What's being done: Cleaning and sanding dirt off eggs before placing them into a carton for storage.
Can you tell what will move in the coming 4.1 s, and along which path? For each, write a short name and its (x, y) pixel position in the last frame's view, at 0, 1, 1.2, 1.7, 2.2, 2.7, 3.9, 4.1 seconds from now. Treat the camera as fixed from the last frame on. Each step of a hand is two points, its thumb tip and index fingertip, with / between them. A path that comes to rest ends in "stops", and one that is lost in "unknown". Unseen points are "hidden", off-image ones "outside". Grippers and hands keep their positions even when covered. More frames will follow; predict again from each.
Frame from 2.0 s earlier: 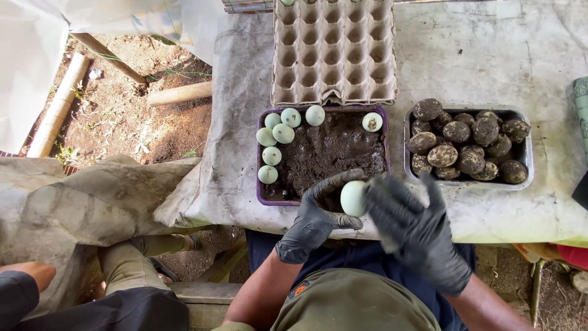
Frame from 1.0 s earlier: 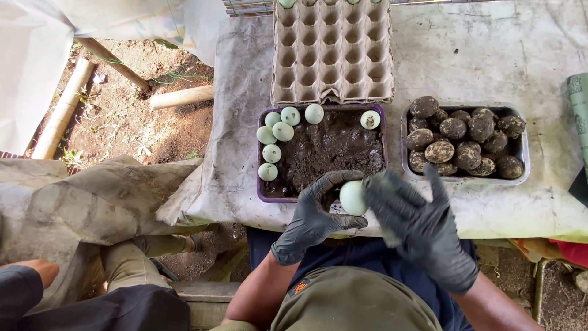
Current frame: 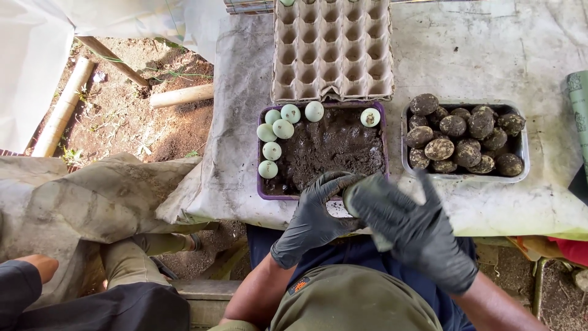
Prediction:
pale green egg: (350, 199) (351, 192) (350, 185) (351, 181) (359, 193) (353, 187) (357, 200) (352, 197)
green sandpaper piece: (378, 234) (382, 226) (379, 217) (371, 223) (382, 208) (375, 217) (373, 208) (369, 226)
left hand: (368, 221)/(357, 178) (355, 213)/(368, 175) (347, 202)/(357, 165) (351, 201)/(357, 162) (369, 220)/(355, 172) (370, 203)/(349, 166) (375, 211)/(360, 173) (367, 214)/(358, 173)
right hand: (393, 224)/(352, 195) (381, 222)/(363, 190) (372, 208)/(361, 186) (378, 210)/(367, 187) (396, 219)/(376, 187) (378, 215)/(367, 192) (386, 231)/(362, 186) (380, 229)/(360, 196)

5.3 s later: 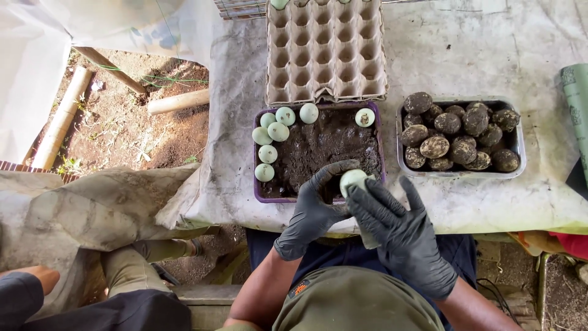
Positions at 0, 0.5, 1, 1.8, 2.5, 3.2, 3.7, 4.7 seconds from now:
pale green egg: (354, 183) (355, 188) (349, 185) (357, 197) (349, 191) (354, 198) (352, 196) (351, 194)
green sandpaper piece: (367, 232) (370, 239) (374, 227) (388, 231) (374, 213) (375, 217) (377, 221) (372, 219)
left hand: (364, 209)/(354, 169) (358, 215)/(359, 173) (348, 211)/(357, 170) (360, 223)/(356, 179) (353, 216)/(353, 173) (357, 226)/(359, 180) (353, 224)/(357, 177) (357, 212)/(354, 175)
right hand: (370, 218)/(355, 192) (370, 223)/(353, 197) (378, 220)/(353, 198) (378, 223)/(368, 199) (363, 222)/(360, 193) (376, 217)/(363, 192) (378, 218)/(361, 194) (378, 225)/(352, 196)

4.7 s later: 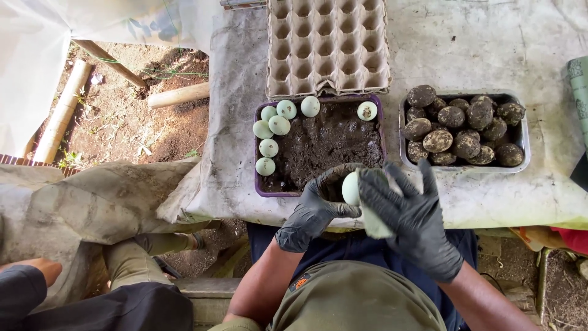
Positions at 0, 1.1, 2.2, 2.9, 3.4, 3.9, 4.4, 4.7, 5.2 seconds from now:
green sandpaper piece: (373, 213) (361, 232) (364, 228) (376, 214) (376, 212) (367, 232) (370, 221) (362, 223) (367, 213)
left hand: (358, 207)/(355, 170) (368, 215)/(362, 175) (366, 225)/(362, 181) (365, 223)/(356, 179) (357, 221)/(352, 176) (353, 212)/(351, 174) (357, 209)/(351, 168) (358, 206)/(352, 166) (360, 213)/(354, 170)
right hand: (379, 219)/(353, 190) (378, 225)/(346, 205) (381, 231)/(352, 199) (380, 231)/(353, 199) (381, 224)/(355, 192) (382, 229)/(349, 201) (387, 220)/(350, 186) (378, 223)/(347, 186) (384, 221)/(349, 181)

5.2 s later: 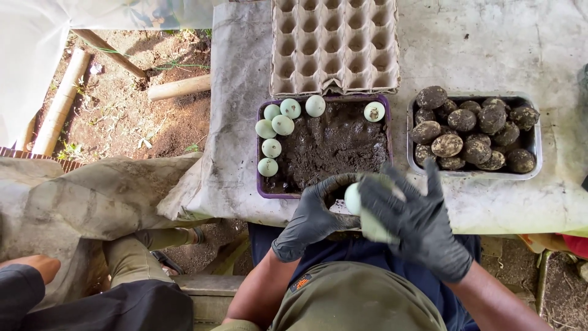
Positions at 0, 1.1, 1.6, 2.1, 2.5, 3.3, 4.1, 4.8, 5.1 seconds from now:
pale green egg: (354, 198) (354, 194) (352, 191) (349, 189) (349, 185) (350, 185) (354, 188) (352, 194) (351, 185)
green sandpaper piece: (373, 221) (414, 191) (410, 193) (408, 193) (408, 193) (385, 231) (366, 236) (369, 207) (363, 227)
left hand: (366, 222)/(361, 177) (358, 211)/(356, 173) (327, 191)/(352, 167) (344, 233)/(343, 169) (340, 207)/(349, 173) (358, 210)/(349, 167) (359, 215)/(354, 173) (365, 215)/(357, 174) (366, 215)/(358, 172)
right hand: (390, 228)/(356, 188) (404, 195)/(391, 164) (407, 194)/(392, 171) (404, 193)/(389, 172) (404, 191)/(389, 171) (390, 226)/(366, 198) (377, 228)/(351, 199) (380, 221)/(351, 187) (360, 237)/(348, 191)

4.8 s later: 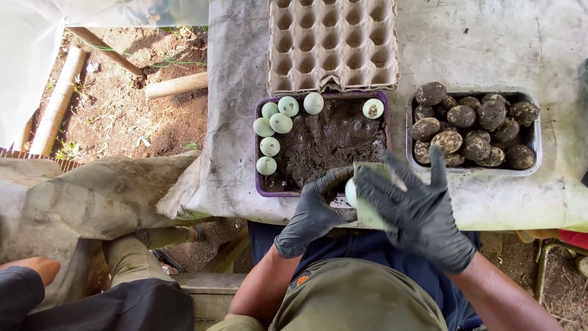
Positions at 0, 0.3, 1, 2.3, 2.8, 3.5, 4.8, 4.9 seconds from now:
green sandpaper piece: (369, 206) (363, 226) (370, 216) (362, 230) (362, 230) (369, 209) (366, 207) (360, 227)
left hand: (365, 214)/(357, 172) (366, 214)/(358, 171) (365, 217)/(358, 173) (365, 220)/(354, 176) (365, 221)/(356, 178) (364, 219)/(353, 175) (367, 222)/(353, 175) (372, 225)/(355, 179)
right hand: (380, 219)/(350, 186) (360, 236)/(347, 190) (386, 227)/(352, 189) (385, 226)/(348, 199) (387, 232)/(352, 200) (380, 222)/(347, 190) (384, 226)/(351, 188) (386, 223)/(350, 186)

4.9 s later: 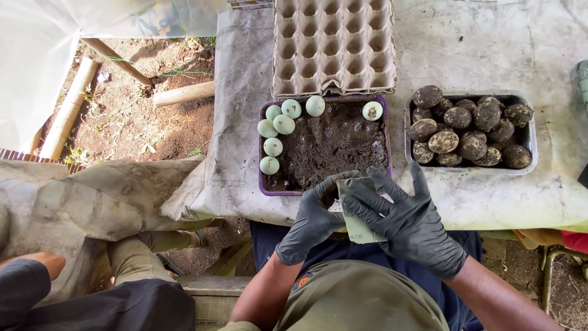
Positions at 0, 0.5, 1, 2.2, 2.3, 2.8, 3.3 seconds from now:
pale green egg: (348, 192) (345, 197) (351, 198) (349, 197) (349, 198) (356, 201) (355, 198)
green sandpaper piece: (359, 220) (366, 228) (372, 212) (364, 208) (366, 207) (370, 193) (373, 193)
left hand: (370, 216)/(355, 173) (362, 219)/(349, 174) (363, 223)/(353, 178) (365, 224)/(353, 178) (365, 222)/(353, 178) (366, 228)/(354, 181) (364, 220)/(350, 178)
right hand: (384, 217)/(350, 179) (387, 218)/(346, 182) (391, 222)/(353, 185) (384, 235)/(346, 205) (383, 235)/(345, 205) (381, 232)/(351, 203) (378, 218)/(358, 184)

